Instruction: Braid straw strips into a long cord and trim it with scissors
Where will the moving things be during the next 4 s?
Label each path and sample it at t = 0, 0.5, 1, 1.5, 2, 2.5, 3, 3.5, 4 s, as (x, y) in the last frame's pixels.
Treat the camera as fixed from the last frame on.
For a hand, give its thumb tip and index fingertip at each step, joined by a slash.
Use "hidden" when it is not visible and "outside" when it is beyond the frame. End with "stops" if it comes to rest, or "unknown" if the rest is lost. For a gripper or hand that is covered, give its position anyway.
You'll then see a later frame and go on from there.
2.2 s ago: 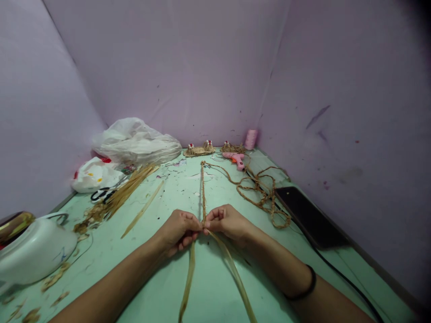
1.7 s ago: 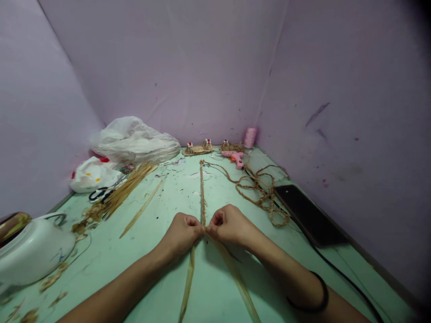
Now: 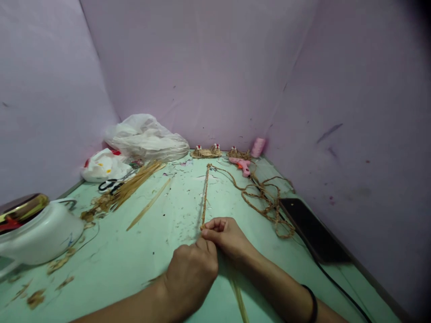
left hand: (199, 256)/(207, 248) (208, 235)/(207, 238) (203, 240)/(201, 243) (208, 238)/(203, 239) (206, 238)/(203, 246) (208, 251)/(205, 260) (208, 239)/(203, 246) (202, 243)/(203, 251) (209, 240)/(206, 250)
right hand: (201, 235)/(206, 231) (203, 232)/(205, 229) (210, 241)/(211, 247) (209, 238)/(215, 248) (208, 236)/(210, 237) (204, 238)/(207, 234) (204, 240)/(207, 236) (210, 257)/(205, 266) (226, 211)/(227, 220)

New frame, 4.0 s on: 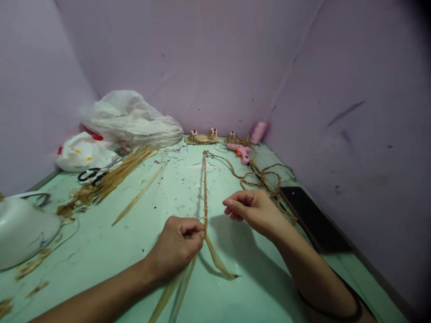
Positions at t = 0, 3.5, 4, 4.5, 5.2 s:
braided straw cord: (205, 197) (217, 183) (201, 171) (219, 186) (210, 152)
right hand: (225, 204)/(225, 214) (200, 154)/(202, 157) (208, 136)/(207, 140) (192, 156)/(198, 147) (218, 139)/(225, 135)

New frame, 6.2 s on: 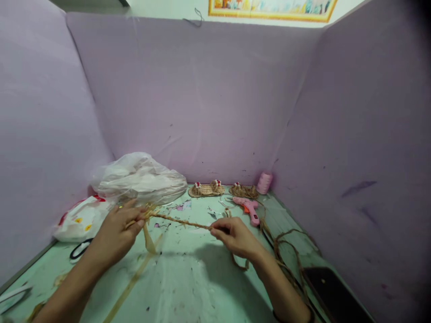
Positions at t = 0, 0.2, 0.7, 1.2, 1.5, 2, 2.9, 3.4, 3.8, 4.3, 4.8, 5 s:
braided straw cord: (192, 224) (200, 213) (208, 233) (195, 242) (182, 250) (184, 249) (200, 238) (209, 214) stops
left hand: (146, 220)/(144, 227) (160, 228)/(162, 242) (189, 274)/(201, 269) (171, 241)/(173, 246) (174, 235)/(180, 241) (173, 233)/(178, 234) (190, 244)/(194, 251) (206, 220)/(206, 219) (206, 219)/(206, 219) (204, 223)/(206, 225) stops
right hand: (213, 232)/(210, 237) (216, 220)/(212, 224) (207, 223)/(204, 222) (203, 230)/(199, 231) (179, 256)/(190, 246) (185, 246)/(190, 247) (206, 232)/(204, 234) (211, 206)/(209, 208) (210, 209)/(211, 211) (216, 213)/(215, 213) (218, 227)/(217, 233) (219, 223)/(218, 227)

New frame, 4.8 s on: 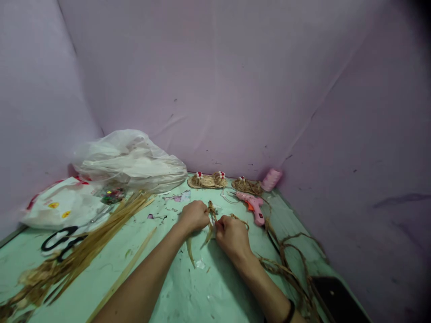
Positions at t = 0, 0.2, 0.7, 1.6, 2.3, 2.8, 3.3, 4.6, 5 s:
left hand: (203, 217)/(203, 220) (202, 217)/(204, 221) (205, 223)/(204, 226) (211, 221)/(210, 224) (208, 230)/(208, 232) (206, 212)/(209, 216) (212, 218)/(214, 224) (212, 224)/(210, 225) (207, 220)/(205, 220)
right hand: (220, 225)/(218, 230) (222, 220)/(220, 223) (223, 216)/(223, 218) (206, 218)/(210, 222) (213, 224)/(211, 221) (216, 225)/(215, 223) (214, 224)/(215, 222) (216, 225)/(215, 227) (215, 214)/(213, 216)

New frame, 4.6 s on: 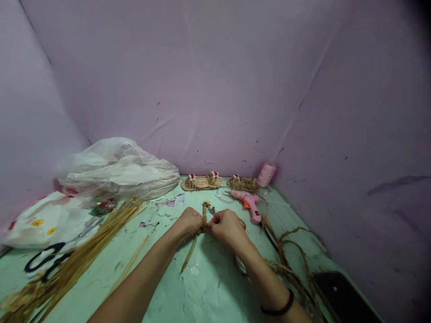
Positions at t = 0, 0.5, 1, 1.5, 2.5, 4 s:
left hand: (205, 227)/(203, 228) (200, 223)/(197, 223) (195, 228)/(197, 230) (203, 225)/(203, 230) (200, 227)/(197, 227) unknown
right hand: (209, 227)/(209, 229) (207, 216)/(206, 219) (204, 225)/(205, 228) unknown

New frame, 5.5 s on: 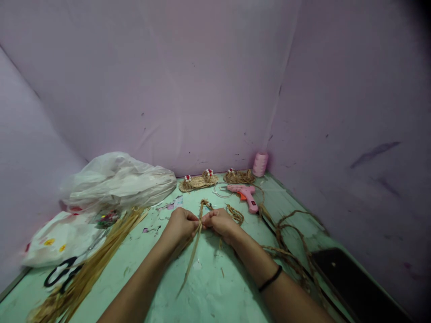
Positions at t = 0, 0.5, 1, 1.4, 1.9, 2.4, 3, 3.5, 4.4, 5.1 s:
single flat straw strip: (191, 260) (189, 262) (196, 267) (207, 271) (227, 265) (229, 263) (226, 283) (216, 268) (214, 269) (222, 269)
left hand: (200, 224)/(201, 229) (199, 227)/(199, 230) (201, 226)/(203, 228) (206, 225)/(203, 223) (200, 224)/(201, 227) (202, 227)/(198, 226) (198, 225)/(195, 227) (197, 226)/(198, 225) (198, 235)/(198, 241) (201, 232)/(198, 232)

